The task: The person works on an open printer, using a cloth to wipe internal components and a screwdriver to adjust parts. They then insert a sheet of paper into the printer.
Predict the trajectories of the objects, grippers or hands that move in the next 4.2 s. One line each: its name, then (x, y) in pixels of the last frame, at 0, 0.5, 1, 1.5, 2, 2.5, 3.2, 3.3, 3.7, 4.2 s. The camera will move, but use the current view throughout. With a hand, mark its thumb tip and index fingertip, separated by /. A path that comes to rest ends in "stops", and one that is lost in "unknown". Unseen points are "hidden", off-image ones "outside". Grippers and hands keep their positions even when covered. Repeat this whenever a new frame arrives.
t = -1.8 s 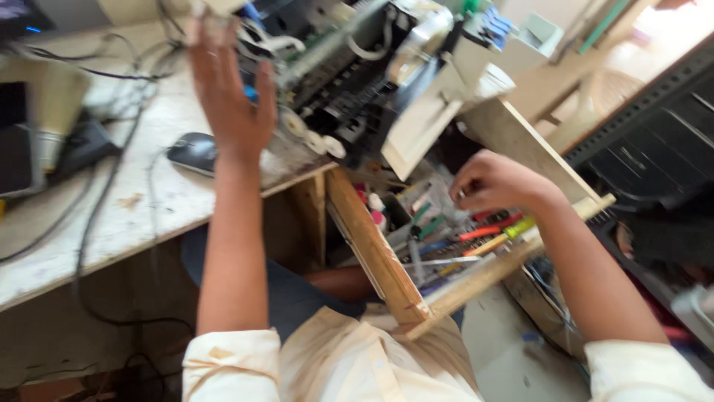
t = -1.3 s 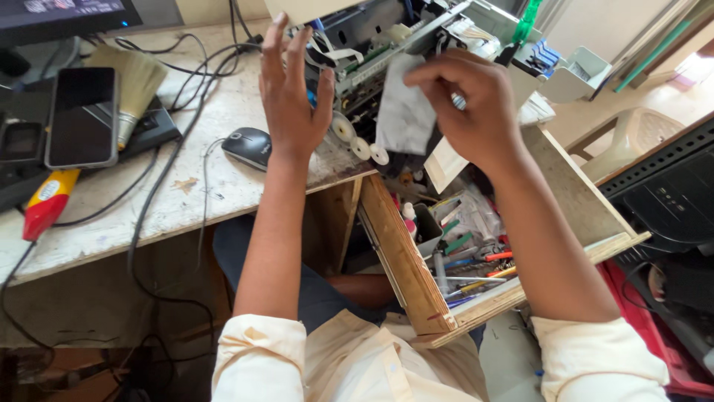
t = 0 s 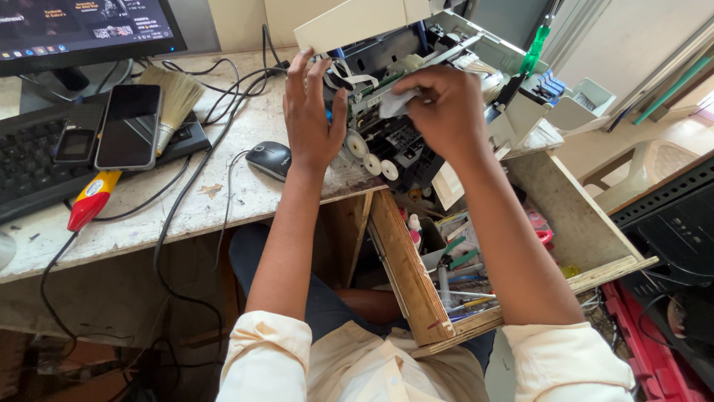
grey-white wiping cloth: (396, 103) (369, 131) (371, 142) (368, 138) (364, 133) stops
right hand: (408, 93)/(394, 84) (368, 135)/(365, 125) (371, 147)/(363, 139) (363, 142)/(368, 125) (362, 138)/(368, 121) stops

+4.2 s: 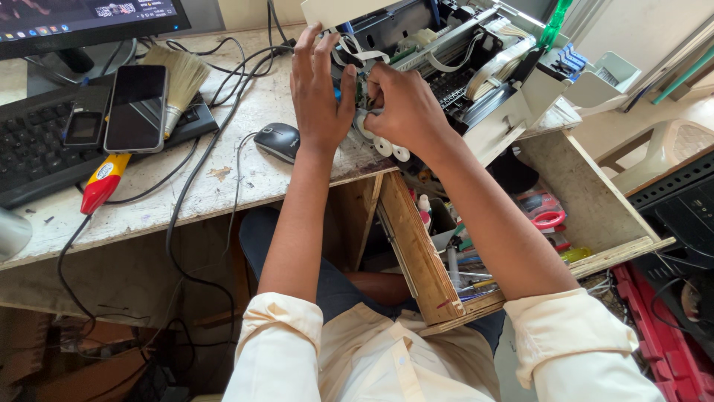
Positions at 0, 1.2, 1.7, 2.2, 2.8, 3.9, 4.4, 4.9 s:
grey-white wiping cloth: (374, 113) (375, 115) (375, 115) (374, 115) (375, 114) (375, 114) (419, 106) (398, 74)
right hand: (371, 119)/(379, 99) (370, 120)/(376, 104) (371, 120)/(376, 103) (370, 120)/(377, 104) (371, 121)/(378, 104) (372, 120)/(379, 103) (405, 109)/(422, 103) (406, 107)/(392, 98)

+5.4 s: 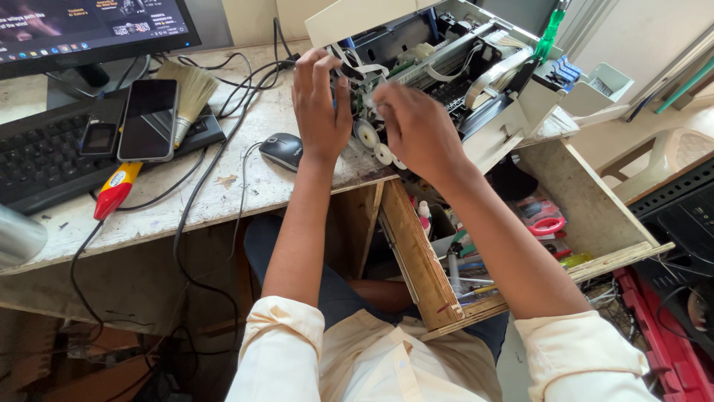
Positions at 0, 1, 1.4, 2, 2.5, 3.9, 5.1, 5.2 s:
grey-white wiping cloth: (379, 98) (378, 111) (373, 133) (363, 140) stops
left hand: (340, 74)/(337, 62) (350, 112)/(345, 108) (347, 110)/(344, 103) (325, 71)/(324, 77) (324, 68)/(324, 76) (353, 129)/(329, 50) stops
right hand: (380, 105)/(379, 100) (377, 120)/(372, 102) (369, 138)/(367, 127) (375, 128)/(370, 123) (378, 136)/(368, 130) (373, 138)/(365, 120) (370, 127)/(362, 124) (370, 126)/(363, 121)

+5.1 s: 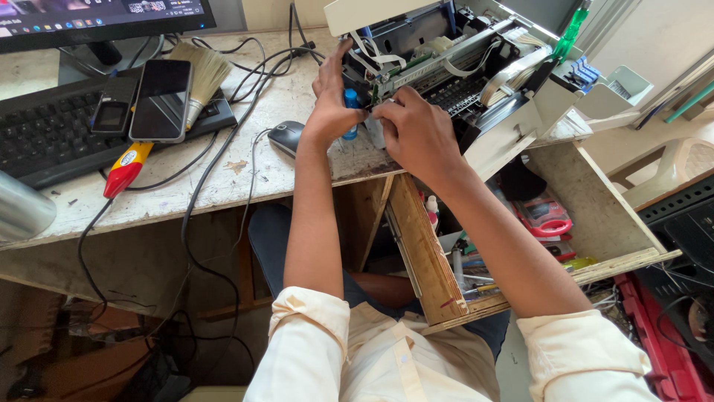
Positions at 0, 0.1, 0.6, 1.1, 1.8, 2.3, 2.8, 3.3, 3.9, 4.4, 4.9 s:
grey-white wiping cloth: (375, 131) (375, 130) (380, 125) (383, 123) (411, 105) (515, 152) (510, 217) (512, 225) stops
left hand: (365, 115)/(350, 40) (365, 116)/(351, 41) (367, 117)/(352, 40) (367, 117)/(351, 41) (360, 111)/(348, 45) (336, 56)/(323, 48) (357, 68)/(344, 57) (368, 72)/(353, 56) (384, 91)/(367, 68) stops
right hand: (385, 119)/(377, 116) (385, 118)/(378, 112) (391, 115)/(382, 110) (395, 110)/(387, 105) (418, 90)/(414, 82) (552, 131)/(542, 124) (510, 192)/(516, 191) (494, 202)/(494, 203) (492, 196)/(498, 197) (493, 193)/(505, 198) (504, 166)/(518, 173)

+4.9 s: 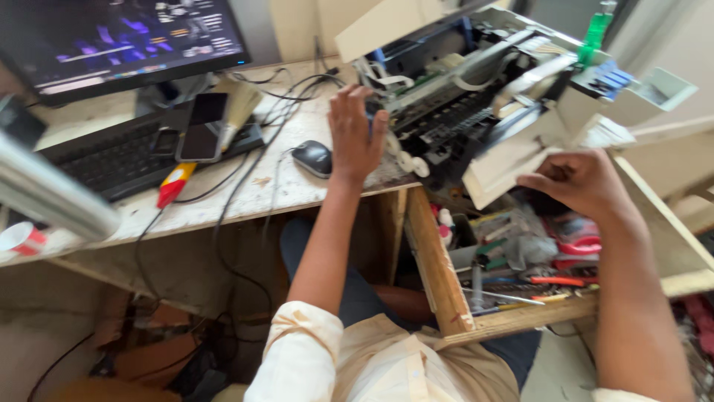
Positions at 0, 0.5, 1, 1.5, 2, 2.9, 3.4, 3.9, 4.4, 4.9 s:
right hand: (522, 180)/(540, 187) (518, 178)/(541, 182) (707, 358)/(560, 297) (567, 331)/(541, 339) (547, 342)/(545, 356) (506, 332)/(549, 356) (514, 281)/(494, 268) (277, 172)/(274, 126) (312, 177)/(296, 157) (317, 176)/(300, 159)

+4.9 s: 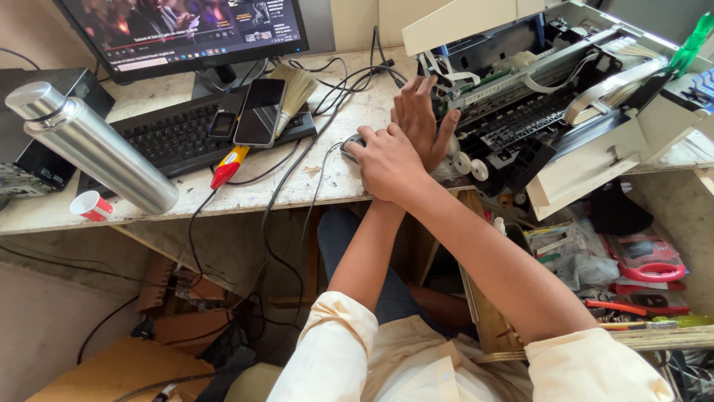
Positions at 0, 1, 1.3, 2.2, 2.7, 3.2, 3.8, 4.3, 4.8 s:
small blue bottle: (448, 113) (448, 113) (448, 113) (448, 113) (448, 113) (444, 122) (528, 232) (554, 245) (545, 249)
left hand: (458, 110)/(432, 76) (452, 109)/(422, 79) (445, 105)/(421, 80) (435, 100)/(428, 88) (421, 111)/(424, 96) (430, 114)/(429, 97) (522, 211)/(521, 186) (552, 241)/(571, 214) (467, 74)/(463, 73)
right hand: (366, 168)/(351, 149) (390, 191)/(375, 166) (579, 125)/(591, 134) (577, 140)/(590, 156) (583, 138)/(593, 155) (588, 135)/(599, 154) stops

